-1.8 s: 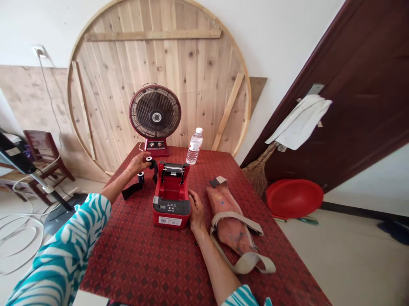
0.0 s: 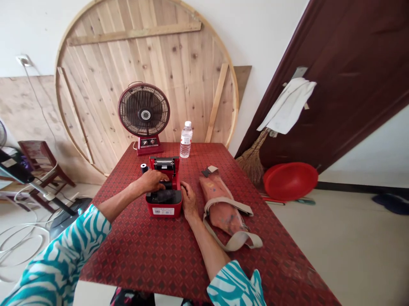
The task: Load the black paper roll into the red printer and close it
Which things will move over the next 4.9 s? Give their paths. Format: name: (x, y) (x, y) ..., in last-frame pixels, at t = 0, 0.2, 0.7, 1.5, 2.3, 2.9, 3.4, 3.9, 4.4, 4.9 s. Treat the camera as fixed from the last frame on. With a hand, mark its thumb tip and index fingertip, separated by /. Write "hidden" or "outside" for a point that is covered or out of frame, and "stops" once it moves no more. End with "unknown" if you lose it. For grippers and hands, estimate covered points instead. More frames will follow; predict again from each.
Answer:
left hand: (163, 188)/(170, 185) (164, 189)/(170, 188) (165, 197)/(170, 194) (164, 204)/(161, 183) (142, 186)/(146, 179) (148, 191)/(150, 181) (149, 193)/(151, 182) (148, 189)/(150, 180) (163, 186)/(169, 183) (164, 186)/(168, 181)
right hand: (182, 187)/(178, 183) (182, 187)/(178, 183) (182, 187)/(179, 182) (186, 174)/(178, 169) (194, 184)/(185, 178) (187, 186)/(182, 182) stops

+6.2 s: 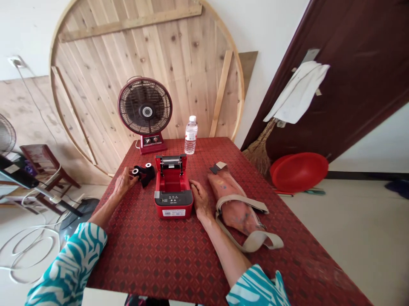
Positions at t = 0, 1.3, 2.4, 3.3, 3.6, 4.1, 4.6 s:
black paper roll: (149, 169) (148, 163) (169, 178) (173, 184) (175, 186) stops
left hand: (138, 178)/(135, 171) (145, 158)/(146, 158) (170, 180)/(171, 176) (166, 190)/(165, 178) (168, 195)/(167, 183) (170, 189)/(168, 183) (167, 192)/(172, 183)

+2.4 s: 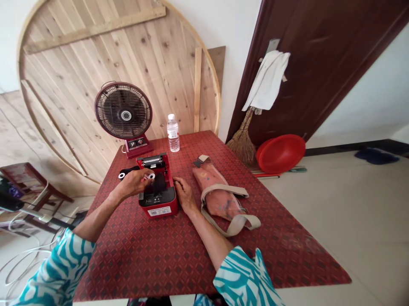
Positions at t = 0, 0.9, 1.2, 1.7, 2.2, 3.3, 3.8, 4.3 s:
black paper roll: (152, 178) (152, 183) (154, 185) (155, 185) (152, 188) (148, 194) (157, 194) (154, 193)
left hand: (153, 180)/(155, 176) (146, 190)/(145, 179) (149, 195)/(147, 184) (151, 188)/(150, 183) (146, 192)/(152, 183) (143, 187)/(147, 187) (152, 203)/(154, 193) (144, 195)/(150, 186)
right hand: (176, 182)/(171, 180) (176, 183)/(171, 180) (176, 183)/(171, 180) (176, 183)/(172, 181) (176, 183)/(171, 181) (163, 197)/(157, 180) (168, 184)/(165, 192) (167, 185)/(163, 191)

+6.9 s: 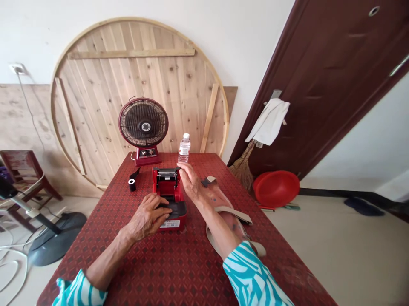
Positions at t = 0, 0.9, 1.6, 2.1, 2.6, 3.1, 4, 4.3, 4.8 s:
left hand: (167, 214)/(173, 212) (165, 217)/(170, 213) (151, 204)/(157, 196) (150, 199)/(150, 199) (153, 205)/(152, 197) (153, 206)/(153, 197) (167, 190)/(171, 190) (171, 194)/(172, 197) (172, 202)/(172, 201)
right hand: (181, 171)/(175, 166) (183, 202)/(175, 195) (188, 205)/(180, 196) (194, 200)/(189, 195) (192, 201)/(187, 196) (191, 202)/(185, 197) stops

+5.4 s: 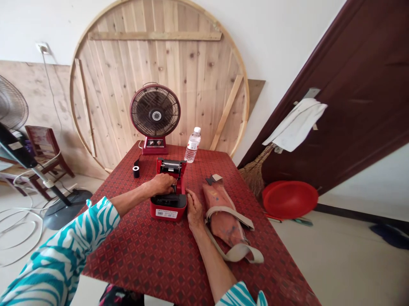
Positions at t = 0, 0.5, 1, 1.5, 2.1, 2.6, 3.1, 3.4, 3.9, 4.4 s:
black paper roll: (136, 171) (136, 171) (136, 171) (136, 171) (129, 164) (135, 159) (169, 184) (168, 183) (163, 188) (169, 183)
black paper roll: (167, 186) (168, 170) (148, 168) stops
left hand: (172, 191)/(175, 188) (167, 169)/(171, 162) (148, 167)/(148, 164) (133, 168)/(131, 163) (132, 168)/(127, 160) (136, 157)/(133, 154) (170, 187)/(171, 180) (164, 182)/(162, 176) (162, 184)/(163, 182) (164, 188)/(168, 179)
right hand: (189, 195)/(184, 190) (188, 195)/(184, 190) (188, 195)/(184, 191) (187, 196)/(184, 191) (187, 195)/(183, 190) (187, 195)/(182, 190) (188, 195)/(182, 191) (193, 191)/(188, 186) (187, 185)/(180, 178) (184, 176)/(177, 174)

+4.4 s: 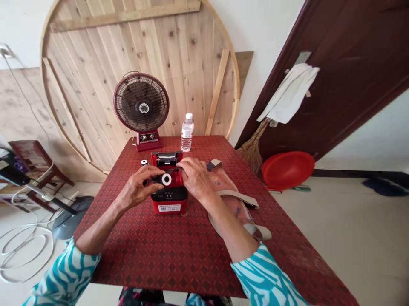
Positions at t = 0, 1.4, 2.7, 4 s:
black paper roll: (167, 178) (174, 182) (175, 184) (167, 182)
left hand: (162, 185)/(165, 175) (172, 186)/(175, 178) (174, 193)/(167, 178) (165, 180)/(168, 180)
right hand: (181, 169)/(174, 168) (197, 175)/(191, 171) (187, 183)/(185, 178) (199, 176)/(194, 174)

